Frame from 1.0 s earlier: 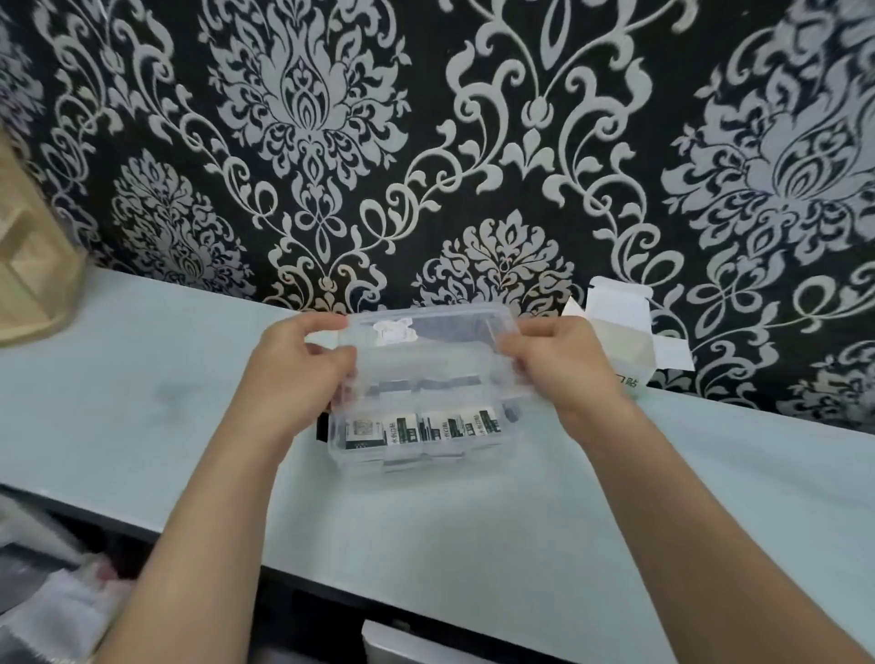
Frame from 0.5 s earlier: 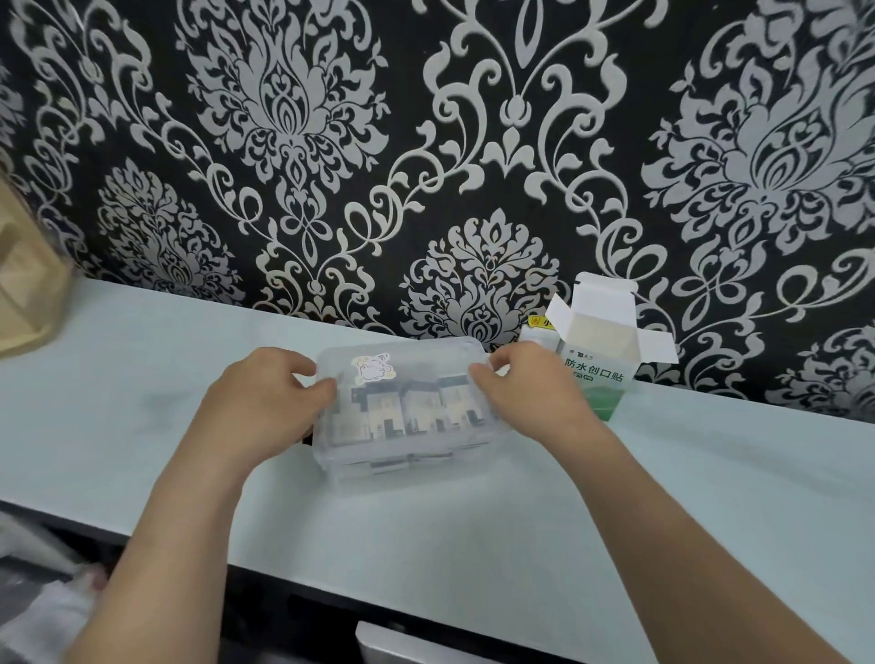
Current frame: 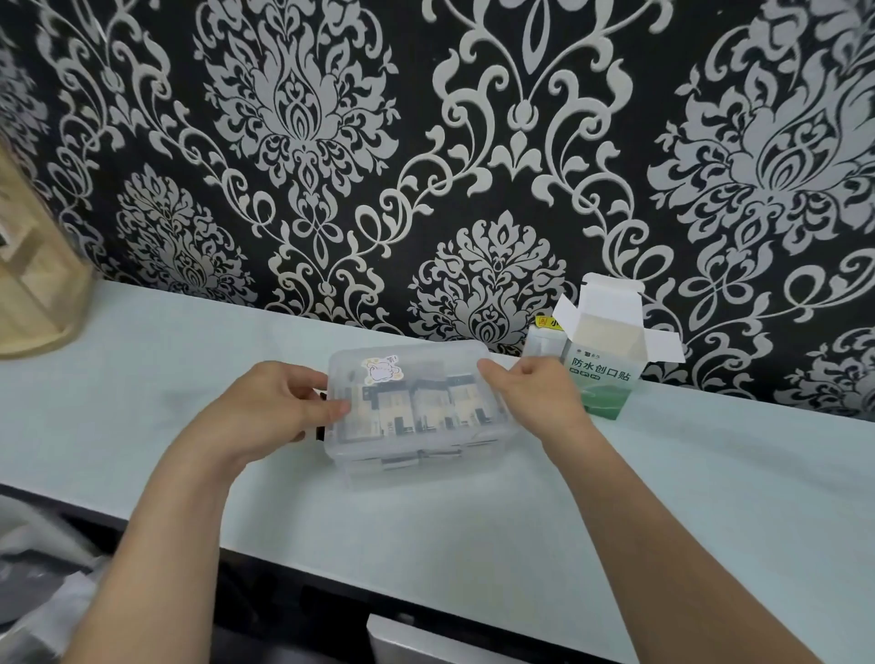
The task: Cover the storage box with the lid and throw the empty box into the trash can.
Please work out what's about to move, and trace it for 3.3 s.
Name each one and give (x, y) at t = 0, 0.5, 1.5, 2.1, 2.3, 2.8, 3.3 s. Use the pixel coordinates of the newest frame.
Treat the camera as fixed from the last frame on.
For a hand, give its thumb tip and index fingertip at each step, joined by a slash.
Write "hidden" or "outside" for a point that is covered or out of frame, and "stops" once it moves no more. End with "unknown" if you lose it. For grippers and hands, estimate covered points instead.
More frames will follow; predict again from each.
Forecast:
clear plastic lid with sticker: (416, 392) (423, 389) (432, 380) stops
green and white bandage carton: (604, 359) (604, 359) (606, 354) (674, 338) (599, 313) outside outside
left hand: (352, 408)/(351, 397) (344, 381)/(337, 377) (477, 352)/(494, 331) (629, 354)/(587, 304) (573, 311)/(522, 267) outside/(38, 328) outside
right hand: (480, 356)/(512, 387) (492, 360)/(508, 382) (608, 366)/(610, 352) (683, 327)/(726, 272) (608, 303)/(607, 265) (107, 364)/(110, 340) outside/(44, 640)

